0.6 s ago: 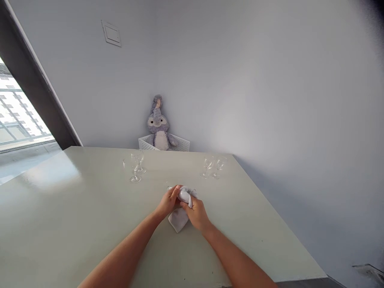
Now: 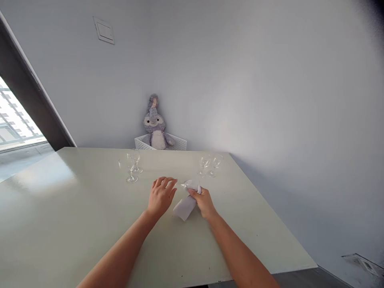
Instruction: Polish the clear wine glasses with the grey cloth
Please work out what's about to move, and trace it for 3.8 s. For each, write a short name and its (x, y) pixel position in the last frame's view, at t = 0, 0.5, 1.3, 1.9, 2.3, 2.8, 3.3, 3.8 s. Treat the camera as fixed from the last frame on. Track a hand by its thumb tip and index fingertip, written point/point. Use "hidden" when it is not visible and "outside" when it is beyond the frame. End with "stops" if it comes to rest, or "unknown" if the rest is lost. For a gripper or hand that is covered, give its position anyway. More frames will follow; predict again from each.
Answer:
grey cloth: (187, 202) (199, 189) (188, 193) (180, 199) (170, 214) (178, 221) stops
clear wine glass: (179, 185) (177, 186) (182, 191) (172, 183) (150, 173) (182, 182) (190, 168) (190, 166)
left hand: (177, 189)/(179, 183) (172, 191)/(171, 192) (181, 193)/(181, 190) (174, 190)/(174, 188) (156, 179)/(155, 181) (177, 193)/(178, 185) (172, 190)/(171, 180) (149, 181)/(146, 178)
right hand: (188, 191)/(188, 193) (200, 184)/(198, 184) (193, 186)/(185, 187) (177, 196)/(171, 196) (177, 220)/(174, 224) (174, 186)/(174, 183) (186, 169)/(187, 168) (180, 189)/(184, 195)

